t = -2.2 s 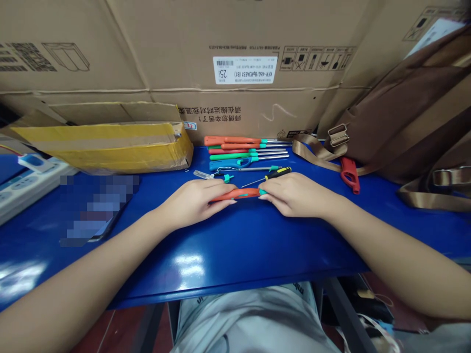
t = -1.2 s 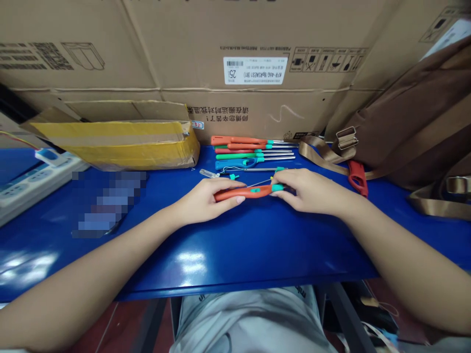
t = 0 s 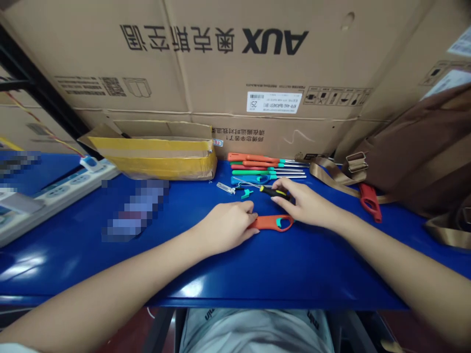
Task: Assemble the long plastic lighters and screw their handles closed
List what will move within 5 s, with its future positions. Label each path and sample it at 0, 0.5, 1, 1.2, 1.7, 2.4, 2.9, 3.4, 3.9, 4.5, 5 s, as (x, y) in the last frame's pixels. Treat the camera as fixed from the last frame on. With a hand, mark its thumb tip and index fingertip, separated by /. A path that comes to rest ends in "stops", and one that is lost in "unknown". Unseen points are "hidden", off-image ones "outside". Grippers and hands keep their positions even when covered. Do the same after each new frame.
long orange lighter: (271, 223) (271, 221) (274, 223) (280, 225) (283, 223) (283, 222) (283, 223) (282, 223) (282, 223) (282, 223) (283, 228)
black and yellow screwdriver: (271, 191) (239, 184) (257, 176) (279, 177) (302, 186) (302, 187) (302, 192) (302, 194) (299, 198) (305, 196) (300, 207)
left hand: (254, 230)/(252, 223) (260, 231)/(254, 227) (261, 233)/(259, 231) (264, 233)/(269, 225) (272, 224)/(272, 212) (268, 220)/(264, 222) (267, 224)/(265, 225) (265, 226)/(264, 227) (263, 226)/(264, 227) (266, 236)/(264, 214) (269, 244)/(268, 227)
right hand: (273, 198)/(272, 194) (236, 189)/(237, 188) (246, 178)/(251, 180) (277, 164)/(283, 173) (302, 166)/(301, 179) (306, 168)/(302, 183) (306, 171)/(302, 186) (305, 176)/(303, 186) (299, 183)/(300, 191) (310, 178)/(308, 188) (297, 194)/(299, 202)

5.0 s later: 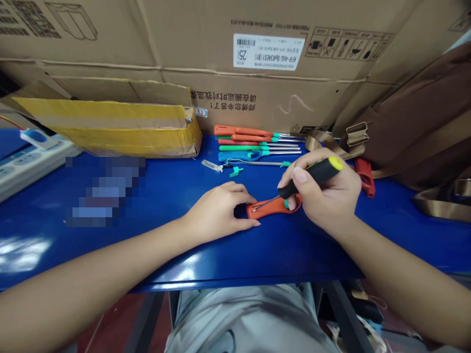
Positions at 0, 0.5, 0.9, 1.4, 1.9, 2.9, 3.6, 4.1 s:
right hand: (292, 168)/(293, 178) (283, 174)/(289, 181) (279, 182)/(296, 150) (284, 193)/(288, 166) unknown

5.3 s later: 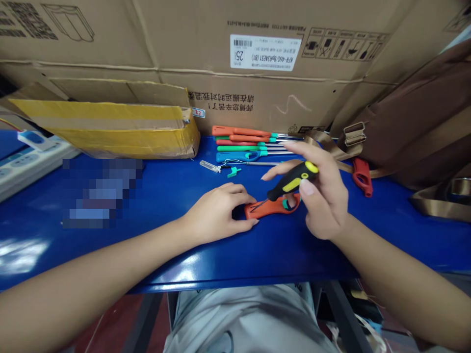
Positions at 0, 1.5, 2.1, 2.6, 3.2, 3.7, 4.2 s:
long orange lighter: (272, 207) (273, 206) (267, 208) (266, 208) (267, 208) (263, 209) (259, 211)
black and yellow screwdriver: (290, 181) (277, 174) (272, 173) (268, 177) (261, 180) (258, 183) (267, 186)
right hand: (296, 185)/(286, 148) (281, 173)/(261, 143) (264, 179)/(256, 149) (262, 187)/(251, 158) (273, 184)/(248, 158) (261, 187)/(243, 165) (256, 190)/(247, 172)

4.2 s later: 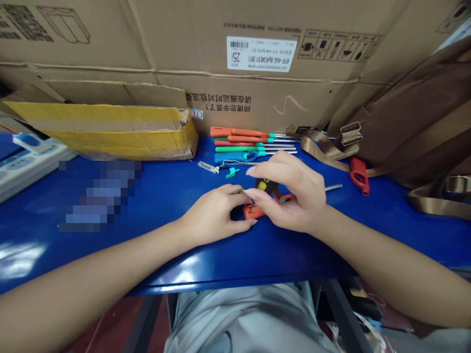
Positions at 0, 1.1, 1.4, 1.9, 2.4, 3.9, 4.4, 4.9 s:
long orange lighter: (258, 211) (268, 207) (270, 207) (269, 207) (265, 208) (270, 207) stops
right hand: (253, 191)/(244, 173) (268, 182)/(247, 162) (271, 185)/(248, 165) (271, 181)/(244, 161) (260, 187)/(248, 167) (273, 179)/(244, 155) (271, 185)/(243, 166) (272, 182)/(244, 166)

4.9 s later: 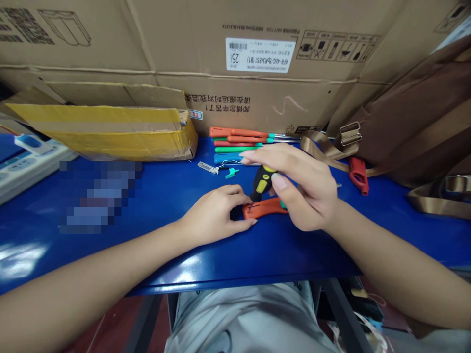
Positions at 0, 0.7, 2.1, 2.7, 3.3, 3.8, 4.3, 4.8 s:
long orange lighter: (270, 206) (263, 210) (256, 206) (248, 168) (242, 155) (244, 159) (248, 161) (250, 165)
black and yellow screwdriver: (262, 182) (272, 185) (281, 170) (280, 184) stops
left hand: (254, 219)/(255, 207) (252, 219)/(253, 210) (244, 215)/(247, 203) (230, 177)/(235, 173) (231, 160)/(231, 160) (232, 164)/(237, 155) (242, 165)/(239, 163) (238, 171)/(242, 166)
right hand: (271, 182)/(243, 166) (255, 193)/(252, 179) (280, 173)/(282, 166) (289, 162)/(277, 163) (279, 171)/(277, 177) (280, 175)/(276, 180) (270, 190)/(258, 180) (275, 181)/(274, 190)

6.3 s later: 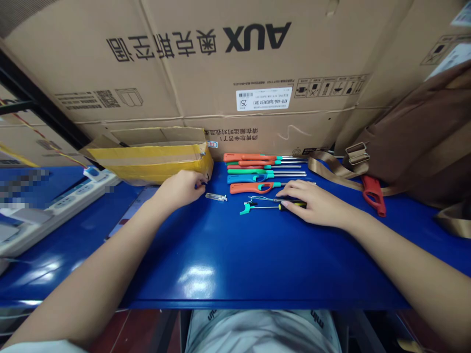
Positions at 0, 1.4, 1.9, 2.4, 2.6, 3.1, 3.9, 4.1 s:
red lighter handle half: (372, 193) (372, 193) (368, 190) (349, 173) (310, 176) (263, 226) (269, 222) (270, 222)
red lighter handle half: hidden hidden hidden (350, 177) (311, 179) (263, 232) (275, 244) (275, 245)
left hand: (202, 188)/(207, 187) (215, 188)/(217, 187) (249, 218)/(240, 220) (236, 214)/(227, 218) (244, 214)/(237, 204) (255, 236)/(255, 225) (254, 249)/(256, 230) (255, 249)/(256, 234)
right hand: (284, 203)/(276, 200) (300, 187)/(294, 185) (354, 193)/(357, 183) (350, 191)/(357, 184) (319, 197)/(307, 179) (281, 237)/(266, 226) (286, 206)/(280, 206) (289, 206)/(286, 204)

